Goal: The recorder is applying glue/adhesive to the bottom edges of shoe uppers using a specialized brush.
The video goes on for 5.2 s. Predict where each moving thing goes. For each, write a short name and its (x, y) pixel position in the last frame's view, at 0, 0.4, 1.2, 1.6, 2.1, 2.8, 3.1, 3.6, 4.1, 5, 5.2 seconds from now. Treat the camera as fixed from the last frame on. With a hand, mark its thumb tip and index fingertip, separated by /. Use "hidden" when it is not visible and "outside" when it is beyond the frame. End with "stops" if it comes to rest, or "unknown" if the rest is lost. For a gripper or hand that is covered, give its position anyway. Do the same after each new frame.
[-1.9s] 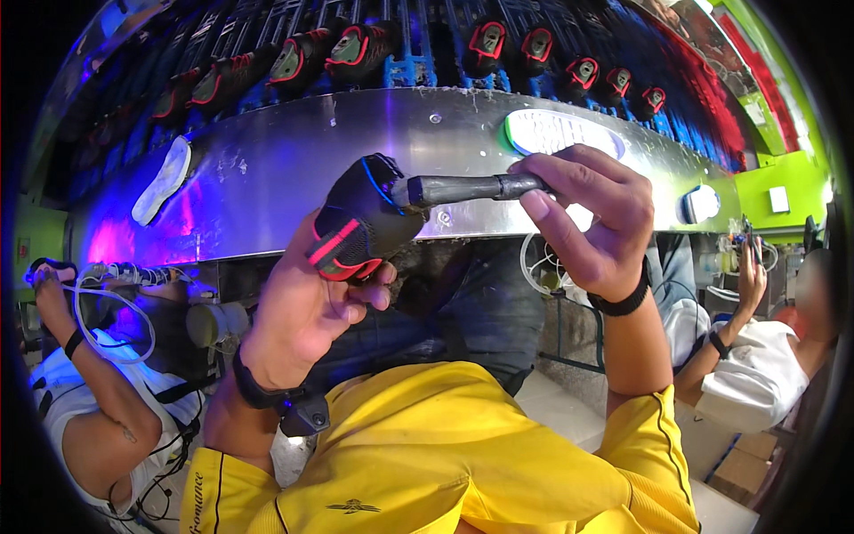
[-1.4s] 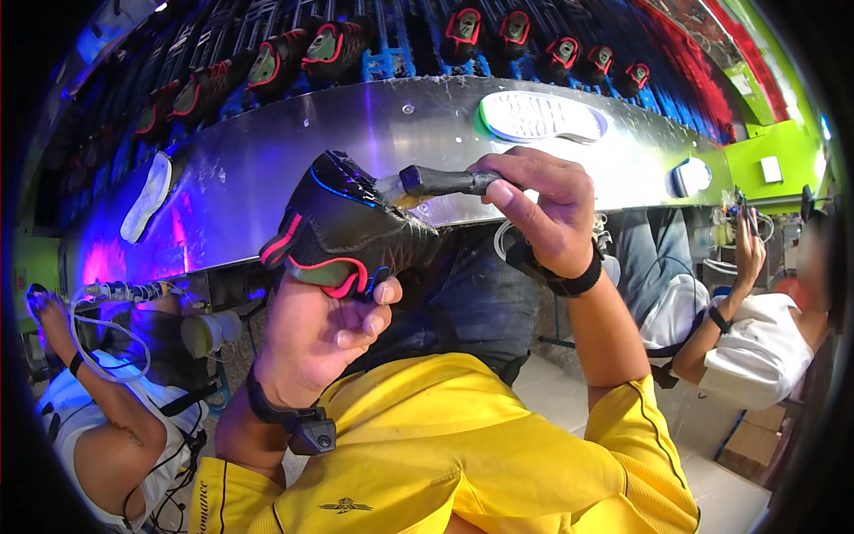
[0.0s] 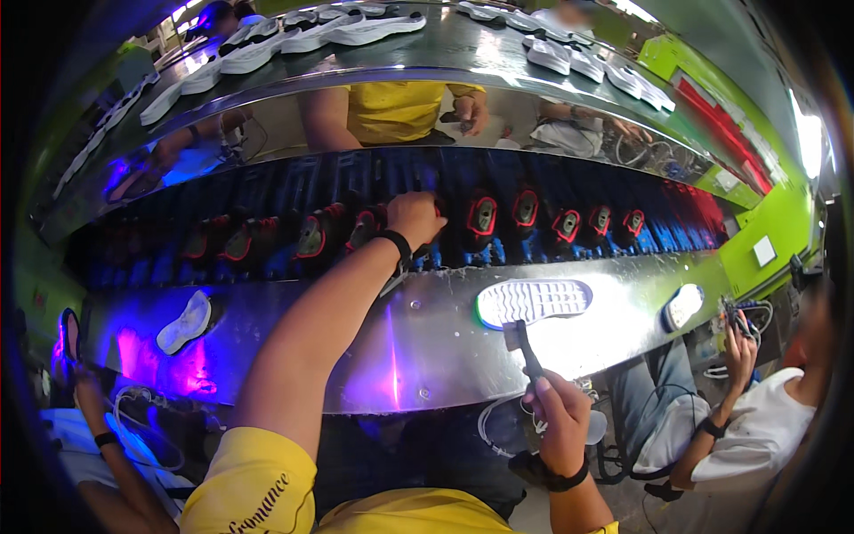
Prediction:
black-handled glue brush: (528, 358) (507, 356) (404, 386) (369, 384) (353, 420) (366, 445) (379, 452) (398, 411) (390, 444) (360, 374) (350, 376)
black shoe upper with red trim: (430, 224) (414, 253) stops
black shoe upper with red trim: (318, 234) (305, 236) (258, 394) (296, 444) (299, 445) (301, 449) (309, 446) (316, 437) (313, 436) (290, 386) (281, 378)
left hand: (439, 227)/(439, 205) (331, 228)/(319, 212) (300, 396)/(260, 344) (328, 446)/(303, 423) (326, 449)/(296, 428) (331, 446)/(303, 415) (335, 429)/(309, 398) (335, 431)/(317, 389) (339, 425)/(311, 387) (314, 392)/(298, 339) (314, 387)/(296, 327)
right hand: (538, 384)/(525, 375) (521, 385)/(506, 380) (424, 410)/(428, 399) (386, 401)/(388, 398) (374, 438)/(370, 437) (389, 464)/(385, 453) (403, 472)/(398, 458) (421, 441)/(418, 427) (410, 468)/(407, 453) (381, 396)/(377, 376) (372, 396)/(369, 378)

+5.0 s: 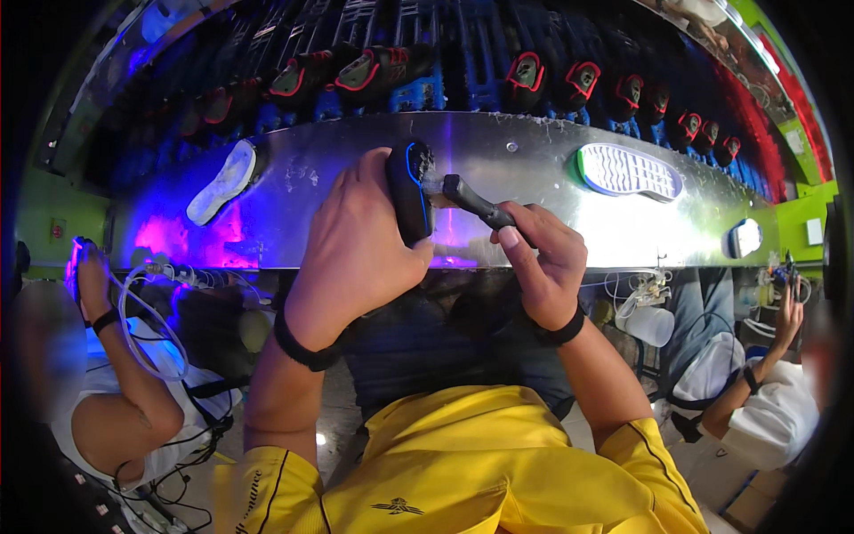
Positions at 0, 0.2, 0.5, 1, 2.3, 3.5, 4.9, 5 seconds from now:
black-handled glue brush: (475, 204) (458, 211) (453, 231) (477, 221) (527, 277) (558, 228) (620, 219) (616, 217)
black shoe upper with red trim: (410, 191) (400, 176) (382, 170) (407, 254) (426, 246) (456, 262) (526, 59) (527, 69)
black shoe upper with red trim: (298, 76) (298, 76) (298, 76) (298, 76) (298, 76) (298, 76) (298, 76) (315, 71)
left hand: (408, 233)/(396, 163) (410, 225)/(394, 149) (386, 224)/(354, 146) (416, 278)/(365, 185) (397, 217)/(393, 170) (428, 261)/(477, 294) (499, 58)/(493, 40) (425, 33)/(424, 15)
right hand: (500, 232)/(496, 209) (483, 237)/(480, 215) (480, 254)/(481, 237) (512, 252)/(511, 234) (572, 300)/(568, 278) (591, 243)/(585, 214) (634, 244)/(623, 239) (632, 244)/(620, 240)

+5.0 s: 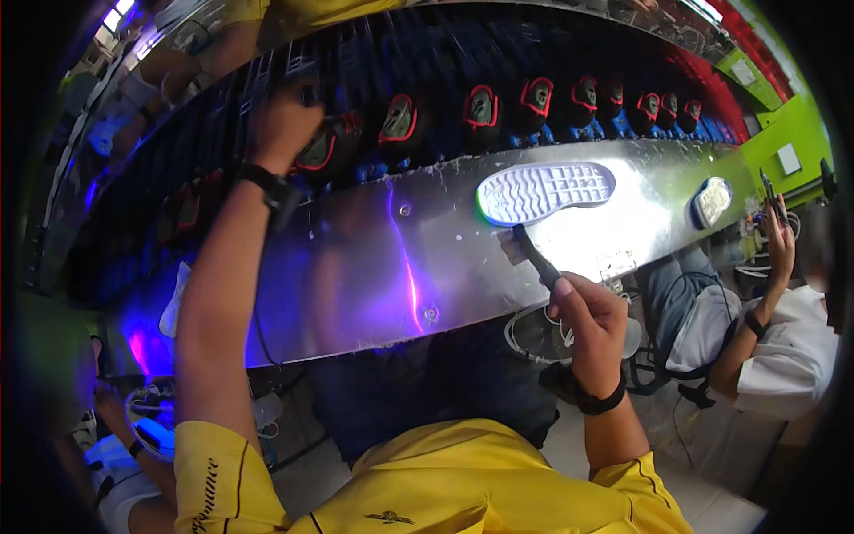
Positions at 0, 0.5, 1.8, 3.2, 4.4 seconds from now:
black-handled glue brush: (536, 259) (537, 266) (474, 291) (362, 350) (386, 391)
black shoe upper with red trim: (243, 164) (258, 163) (310, 345) (314, 382) (323, 371)
left hand: (313, 101)/(310, 79) (268, 154)/(258, 134) (284, 368)/(290, 320) (328, 387)/(291, 373) (334, 369)/(295, 339)
right hand: (557, 286)/(547, 280) (557, 293)/(541, 294) (502, 322)/(489, 317) (386, 366)/(381, 360) (412, 412)/(404, 398)

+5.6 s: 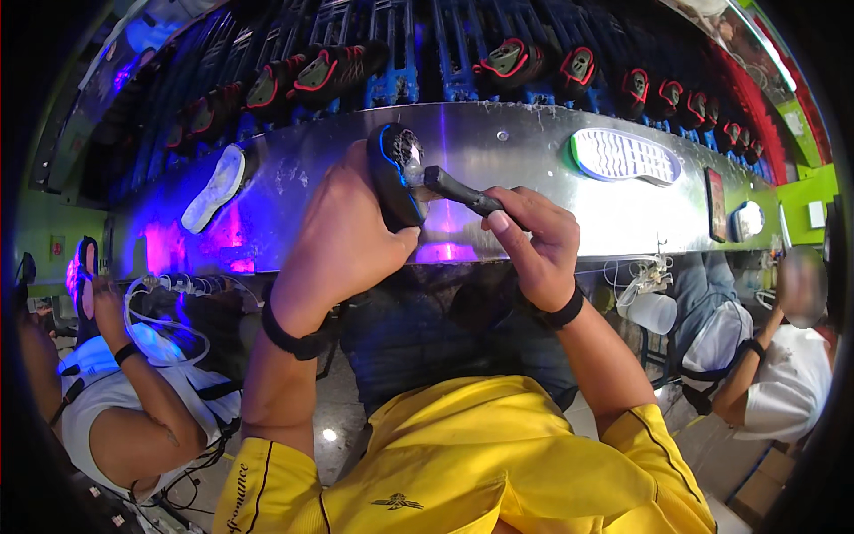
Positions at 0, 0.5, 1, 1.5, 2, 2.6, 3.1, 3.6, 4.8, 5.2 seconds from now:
black-handled glue brush: (462, 192) (463, 216) (490, 218) (502, 223) (512, 277) (549, 244) (559, 206) (560, 218) (609, 192) (612, 195)
black shoe upper with red trim: (396, 176) (394, 161) (413, 230) (445, 277) (434, 255) (453, 251) (457, 244) (465, 258) (486, 38) (472, 59)
left hand: (405, 221)/(394, 158) (396, 214)/(379, 138) (408, 253)/(367, 175) (435, 300)/(409, 204) (413, 255)/(391, 179) (397, 202)/(414, 201) (396, 227)/(450, 245) (432, 259)/(478, 286) (487, 64)/(489, 38) (382, 39)/(371, 14)
right hand: (491, 220)/(483, 197) (485, 236)/(483, 223) (520, 248)/(513, 232) (532, 255)/(531, 238) (548, 296)/(543, 276) (601, 269)/(597, 239) (614, 228)/(615, 194) (596, 238)/(590, 206) (624, 221)/(614, 215) (629, 218)/(614, 214)

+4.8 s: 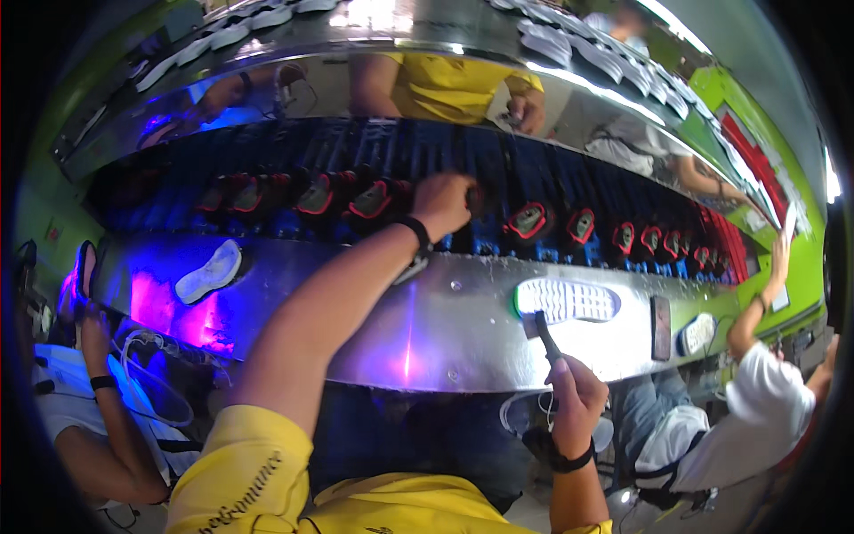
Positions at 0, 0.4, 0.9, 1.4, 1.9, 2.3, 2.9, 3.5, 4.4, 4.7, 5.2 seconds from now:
black-handled glue brush: (548, 342) (552, 344) (534, 360) (509, 374) (503, 373) (494, 382) (423, 376) (395, 380) (391, 433) (401, 440) (427, 422)
black shoe upper with red trim: (463, 203) (448, 226) stops
black shoe upper with red trim: (320, 195) (307, 203) (291, 214) (355, 325) (377, 431) (361, 403) (335, 414) (330, 422) (333, 426) (344, 424) (370, 398)
left hand: (465, 214)/(472, 189) (382, 173)/(378, 145) (294, 225)/(290, 187) (349, 347)/(349, 303) (387, 438)/(387, 393) (367, 421)/(369, 365) (354, 413)/(335, 387) (349, 424)/(327, 406) (351, 422)/(335, 403) (362, 416)/(345, 389) (360, 395)/(358, 355)
right hand: (557, 367)/(551, 361) (563, 363)/(552, 359) (543, 385)/(534, 380) (519, 399)/(511, 390) (519, 397)/(505, 398) (503, 407)/(496, 397) (436, 401)/(436, 394) (407, 401)/(409, 395) (406, 454)/(405, 443) (417, 462)/(415, 449) (453, 446)/(454, 426)

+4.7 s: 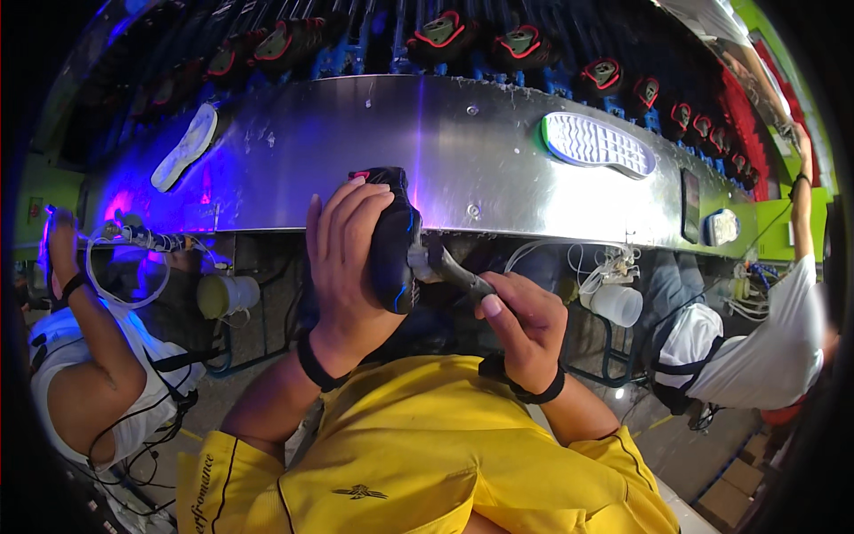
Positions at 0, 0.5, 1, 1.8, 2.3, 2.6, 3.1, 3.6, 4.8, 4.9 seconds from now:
black-handled glue brush: (458, 274) (501, 229) (457, 162) (480, 169) (496, 189) (499, 197) (504, 204) (503, 257) (540, 179) (539, 183)
black shoe upper with red trim: (391, 240) (428, 196) (391, 140) (391, 198) (414, 231) (417, 232) (419, 230) (396, 206) (415, 216) (415, 216)
left hand: (406, 243)/(388, 194) (403, 212)/(407, 142) (390, 186)/(382, 118) (395, 245)/(358, 132) (416, 296)/(385, 161) (416, 293)/(386, 157) (416, 280)/(385, 153) (391, 213)/(372, 122) (391, 216)/(441, 243) (394, 220)/(444, 249)
right hand: (480, 301)/(475, 285) (537, 260)/(537, 231) (479, 190)/(475, 169) (503, 202)/(489, 190) (522, 228)/(513, 214) (532, 230)/(525, 218) (538, 241)/(537, 220) (534, 279)/(530, 256) (586, 203)/(580, 171) (579, 205)/(573, 175)

